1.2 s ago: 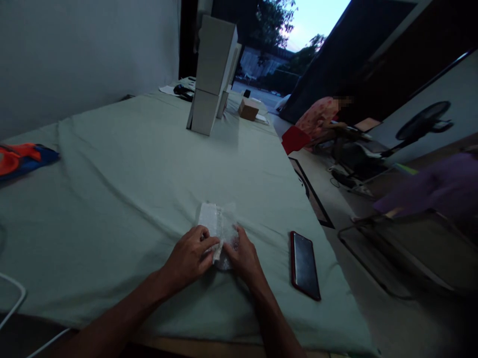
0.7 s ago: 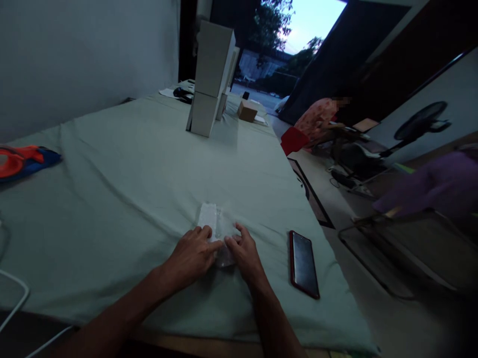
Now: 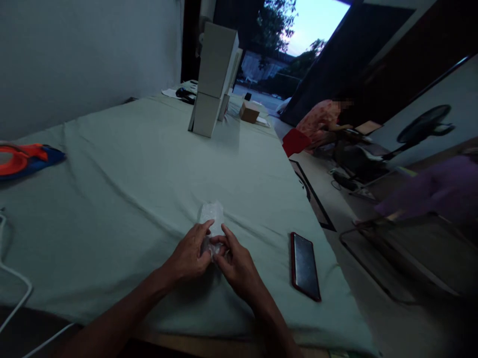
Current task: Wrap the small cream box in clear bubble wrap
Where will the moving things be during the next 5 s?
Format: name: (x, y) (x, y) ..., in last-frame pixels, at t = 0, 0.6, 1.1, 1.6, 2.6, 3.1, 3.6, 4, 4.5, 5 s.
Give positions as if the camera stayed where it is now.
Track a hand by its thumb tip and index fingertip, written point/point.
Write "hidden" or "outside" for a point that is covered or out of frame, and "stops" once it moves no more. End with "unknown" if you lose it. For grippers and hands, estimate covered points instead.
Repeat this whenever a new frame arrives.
clear bubble wrap sheet: (213, 229) (213, 233) (215, 232) (215, 231) (214, 249) (211, 242) stops
left hand: (207, 250)/(215, 222) (209, 249)/(217, 228) (210, 250)/(219, 229) (210, 251)/(221, 241) (206, 246)/(209, 239) (210, 249)/(206, 217) (212, 244)/(206, 217) (211, 242)/(207, 217) (211, 238)/(208, 218) (210, 239)/(204, 220)
right hand: (216, 255)/(219, 224) (231, 236)/(235, 222) (218, 227)/(222, 217) (216, 226)/(217, 223) (218, 256)/(213, 241) (218, 238)/(215, 241) (214, 249)/(213, 233) (215, 245)/(214, 232) (217, 244)/(214, 234) (218, 242)/(214, 232)

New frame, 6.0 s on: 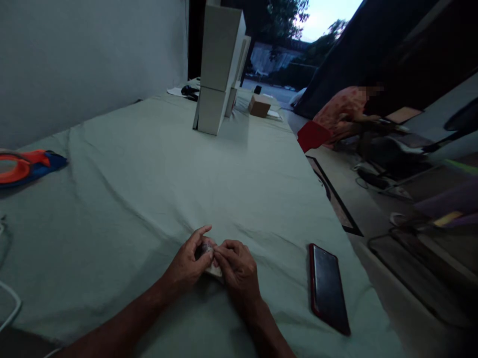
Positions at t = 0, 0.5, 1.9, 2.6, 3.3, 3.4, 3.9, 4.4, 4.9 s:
left hand: (213, 251)/(212, 227) (213, 250)/(213, 231) (211, 253)/(210, 233) (210, 252)/(209, 232) (209, 252)/(208, 229) (210, 253)/(208, 228) (209, 254)/(206, 227) (212, 254)/(211, 230) (212, 254)/(215, 239)
right hand: (219, 252)/(211, 250) (217, 263)/(213, 252) (211, 269)/(211, 256) (211, 268)/(211, 255) (217, 270)/(224, 240) (222, 264)/(228, 237) (222, 247)/(218, 245) (221, 250)/(215, 253) (222, 256)/(215, 253)

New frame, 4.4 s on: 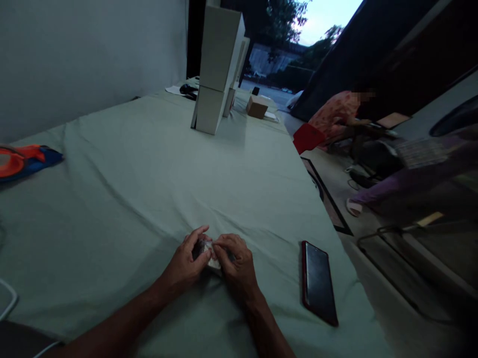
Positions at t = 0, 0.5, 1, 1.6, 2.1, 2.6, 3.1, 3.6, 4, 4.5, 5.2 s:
small cream box with red logo: (212, 259) (211, 257) (215, 258) (214, 259) (210, 257) (213, 261) (212, 259) (204, 273) (203, 279) (214, 273) (214, 273)
clear bubble wrap sheet: (209, 252) (209, 250) (212, 251) (214, 253) (210, 250) (214, 252) (213, 249) (214, 252) (210, 259) (219, 249) (214, 257)
left hand: (209, 250)/(208, 227) (209, 250)/(212, 235) (208, 248)/(209, 231) (209, 248)/(209, 231) (210, 248)/(210, 231) (209, 251)/(206, 228) (212, 263)/(204, 224) (207, 254)/(207, 233) (207, 242)/(213, 231) (203, 236)/(206, 220) (189, 227)/(184, 231)
right hand: (217, 246)/(212, 249) (219, 252)/(212, 248) (210, 264)/(210, 250) (223, 246)/(222, 236) (217, 254)/(211, 253) (220, 248)/(219, 235) (225, 234)/(222, 240) (241, 211)/(238, 213) (215, 247)/(223, 229) (244, 231)/(240, 243) (243, 230)/(240, 237)

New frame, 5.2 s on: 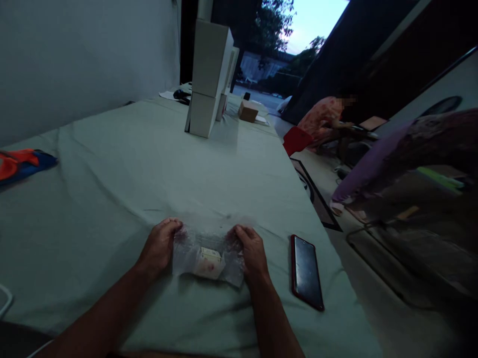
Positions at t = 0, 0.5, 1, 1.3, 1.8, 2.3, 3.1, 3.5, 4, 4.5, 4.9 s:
small cream box with red logo: (208, 265) (208, 265) (208, 265) (208, 265) (243, 243) (250, 245) (260, 246) (259, 245) (215, 238) (214, 239) (219, 234)
clear bubble wrap sheet: (208, 252) (206, 239) (210, 258) (205, 258) (208, 251) (206, 245) (197, 239) stops
left hand: (184, 223)/(179, 228) (187, 227)/(183, 207) (197, 272)/(188, 285) (181, 277)/(185, 263) (185, 274)/(200, 240) (187, 272)/(201, 243) (200, 282)/(218, 262) (210, 296)/(216, 269) (213, 296)/(221, 263) (196, 290)/(208, 283) (199, 296)/(208, 280)
right hand: (235, 225)/(232, 232) (230, 235)/(225, 223) (217, 302)/(208, 307) (220, 272)/(216, 260) (243, 247)/(248, 233) (236, 237)/(231, 227) (218, 288)/(212, 258) (255, 250)/(261, 229) (215, 243)/(214, 225) (214, 249)/(216, 224) (218, 243)/(223, 222)

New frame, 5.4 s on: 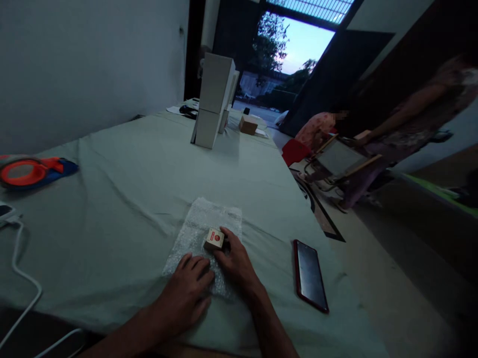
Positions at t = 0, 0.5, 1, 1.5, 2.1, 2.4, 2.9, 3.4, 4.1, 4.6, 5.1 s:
clear bubble wrap sheet: (206, 244) (206, 244) (212, 241) (212, 241) (212, 242) (212, 242) (212, 242) (212, 243) (212, 245) (212, 242) (215, 235)
left hand: (205, 297)/(216, 281) (191, 282)/(204, 285) (200, 268)/(207, 274) (194, 272)/(205, 275) (195, 271)/(204, 273) (195, 270)/(204, 271) (196, 270)/(205, 272) (198, 269)/(207, 272) (195, 275)/(204, 276) (198, 271)/(205, 273) (208, 244)/(210, 247)
right hand: (218, 251)/(219, 228) (220, 252)/(221, 229) (222, 252)/(222, 228) (223, 255)/(219, 232) (221, 257)/(219, 233) (222, 259)/(218, 236) (221, 259)/(218, 236) (221, 260)/(218, 237) (221, 257)/(218, 236) (220, 257)/(218, 236) (228, 242)/(218, 237)

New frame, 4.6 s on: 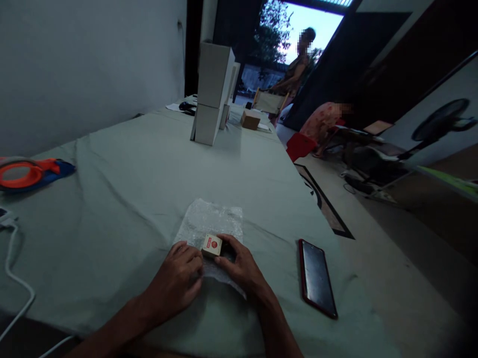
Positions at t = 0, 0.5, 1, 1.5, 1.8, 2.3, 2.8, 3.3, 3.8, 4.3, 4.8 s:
clear bubble wrap sheet: (211, 244) (214, 236) (214, 233) (214, 232) (216, 233) (219, 235) (219, 237) (214, 233) (214, 231) (214, 232) (209, 234)
left hand: (195, 275)/(202, 277) (205, 246)/(207, 249) (212, 242)/(209, 243) (212, 242)/(211, 244) (212, 243)/(211, 247) (212, 244)/(213, 245) (211, 244)/(215, 235) (211, 244)/(216, 237) (207, 239)/(211, 236) (197, 239)/(201, 230) (190, 237)/(181, 223)
right hand: (219, 260)/(216, 237) (226, 244)/(216, 238) (233, 258)/(231, 228) (225, 245)/(225, 250) (226, 246)/(229, 251) (227, 246)/(230, 251) (234, 240)/(237, 245) (213, 261)/(213, 253) (212, 261)/(211, 249) stops

